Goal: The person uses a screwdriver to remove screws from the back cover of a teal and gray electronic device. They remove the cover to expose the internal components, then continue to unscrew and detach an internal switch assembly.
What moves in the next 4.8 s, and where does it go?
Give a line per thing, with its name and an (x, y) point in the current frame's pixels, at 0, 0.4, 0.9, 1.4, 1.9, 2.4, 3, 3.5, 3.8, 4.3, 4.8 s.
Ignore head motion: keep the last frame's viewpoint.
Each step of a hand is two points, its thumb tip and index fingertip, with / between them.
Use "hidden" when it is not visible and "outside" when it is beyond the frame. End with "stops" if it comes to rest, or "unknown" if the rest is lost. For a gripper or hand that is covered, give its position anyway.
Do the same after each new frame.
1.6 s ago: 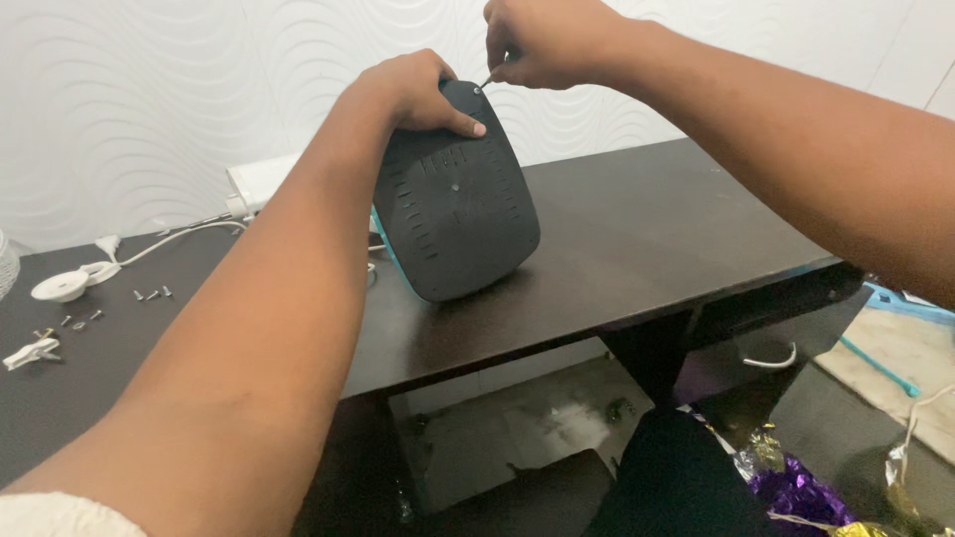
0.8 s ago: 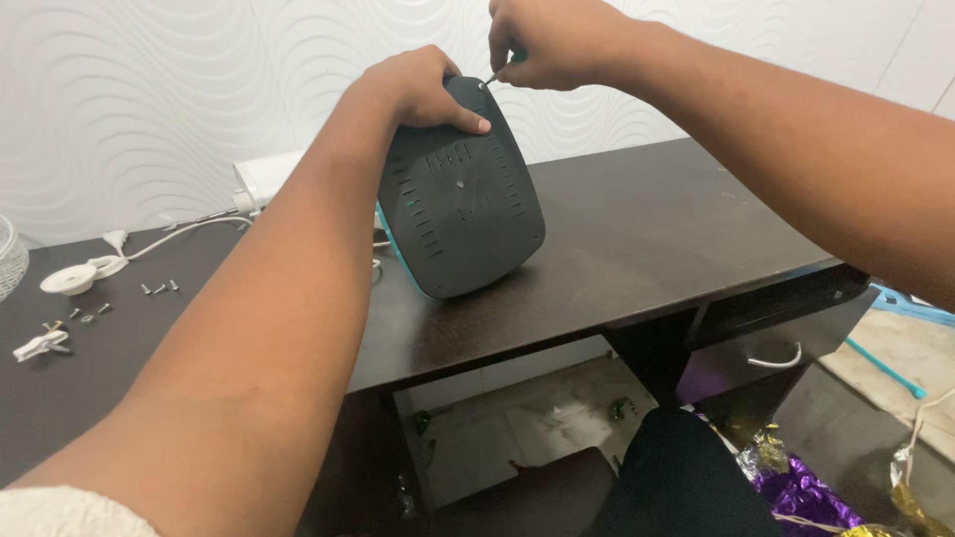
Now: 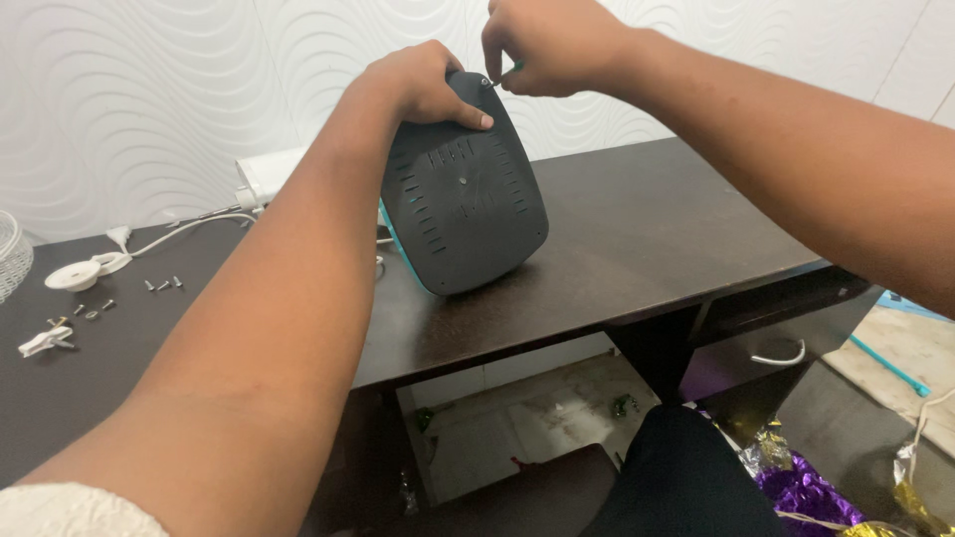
right hand: (513, 79)/(501, 67) (510, 61)/(522, 49) (510, 72)/(521, 63) (516, 74)/(509, 62) (526, 70)/(515, 58) (520, 69)/(523, 59) (524, 77)/(520, 56) (528, 75)/(512, 61) (528, 95)/(525, 60) (495, 83)/(511, 80) (495, 85)/(501, 77)

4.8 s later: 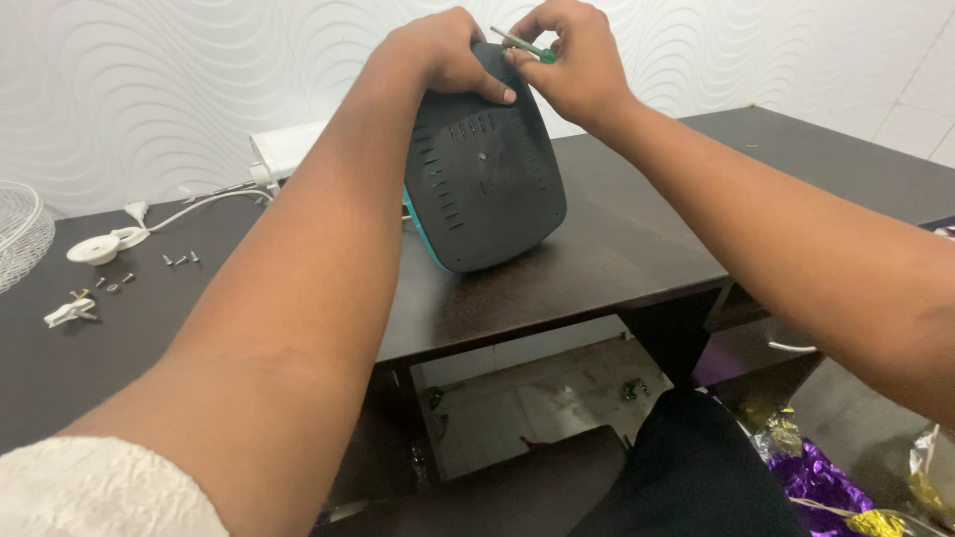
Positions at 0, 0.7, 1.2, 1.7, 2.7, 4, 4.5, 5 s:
green-handled screwdriver: (530, 48) (476, 40) (412, 291) (407, 304) (517, 200) (571, 140) outside outside
dark gray vented cover: (482, 157) (484, 152) (475, 146) (475, 146) (475, 146) (473, 144) (463, 139) (469, 137)
teal plastic fan base: (413, 212) (419, 202) (395, 157) (395, 157) (395, 157) (400, 100) (392, 104) (400, 102)
small silver screw: (506, 52) (436, 69) (259, 198) (164, 267) (164, 260) stops
left hand: (500, 105)/(473, 53) (436, 79)/(424, 72) (166, 261)/(161, 257) (157, 271)/(159, 261) (341, 175)/(342, 174) (443, 221)/(398, 160) (437, 217)/(394, 161) (450, 215)/(401, 161)
right hand: (513, 56)/(519, 48) (445, 64)/(446, 70) (387, 307)/(386, 297) (392, 320)/(385, 306) (478, 199)/(476, 185) (577, 132)/(552, 129) outside (484, 16)/(488, 7)

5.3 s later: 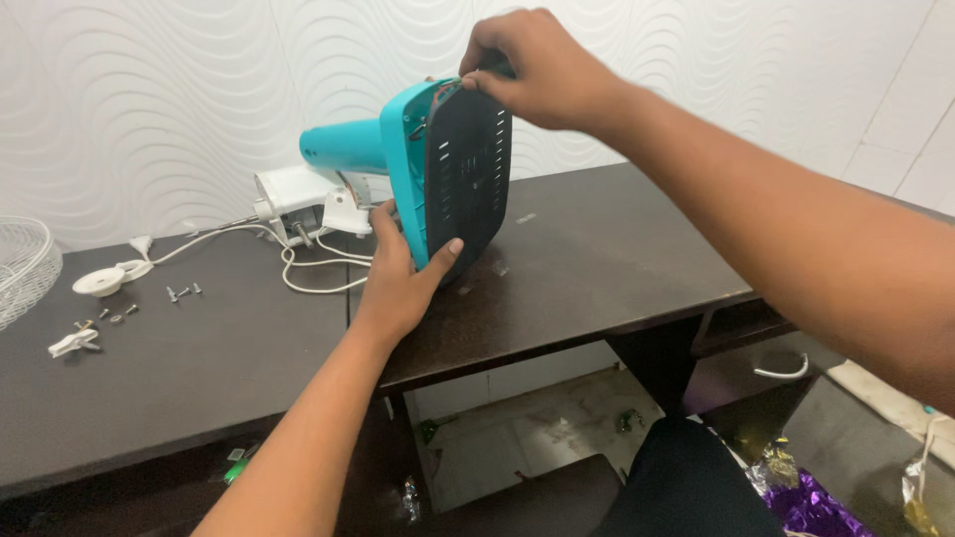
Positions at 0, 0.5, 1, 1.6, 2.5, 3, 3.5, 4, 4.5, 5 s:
green-handled screwdriver: (489, 70) (550, 82) (744, 130) (658, 213) (534, 184) (538, 188) (541, 187) (540, 186) (516, 163) (511, 158)
dark gray vented cover: (470, 179) (500, 182) (640, 176) (616, 200) (605, 211) stops
teal plastic fan base: (409, 167) (435, 171) (449, 175) (474, 185) (467, 181) stops
left hand: (458, 239)/(402, 198) (453, 227)/(406, 197) (441, 249)/(419, 213) (446, 242)/(422, 211) (453, 199)/(442, 191) (448, 197)/(441, 192) (449, 198)/(442, 193) (447, 198)/(441, 193) (441, 202)/(435, 192) (439, 208)/(432, 190)
right hand: (468, 82)/(473, 69) (530, 121)/(524, 97) (710, 148)/(714, 128) (639, 230)/(646, 214) (521, 183)/(523, 176) (524, 181)/(526, 177) (529, 182)/(527, 176) (529, 185)/(524, 176) (515, 160)/(519, 157) (506, 156)/(521, 149)

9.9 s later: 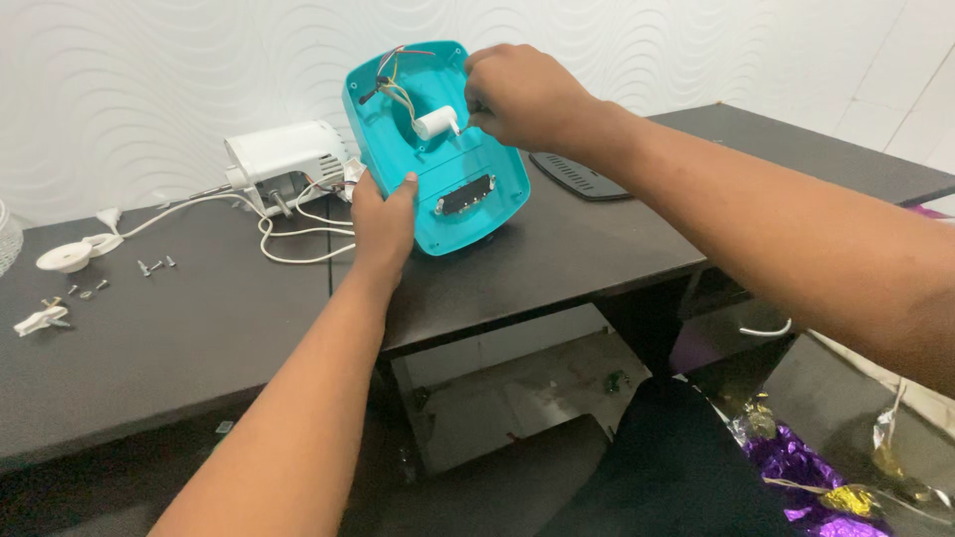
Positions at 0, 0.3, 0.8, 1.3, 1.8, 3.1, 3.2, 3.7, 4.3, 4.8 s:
green-handled screwdriver: (476, 122) (486, 117) (476, 120) (495, 118) (494, 121) (488, 121) (486, 123) (493, 125) (492, 120) (511, 111)
left hand: (411, 178)/(402, 158) (409, 178)/(402, 159) (411, 178)/(403, 158) (388, 115)/(323, 52) (415, 43)/(395, 48) (393, 37)/(384, 68) stops
right hand: (483, 121)/(485, 113) (477, 127)/(482, 112) (490, 118)/(478, 116) (487, 125)/(494, 116) (490, 136)/(482, 125) (481, 125)/(490, 123) (482, 127)/(490, 122) (497, 133)/(489, 126) (488, 130)/(496, 122) (482, 135)/(496, 136)

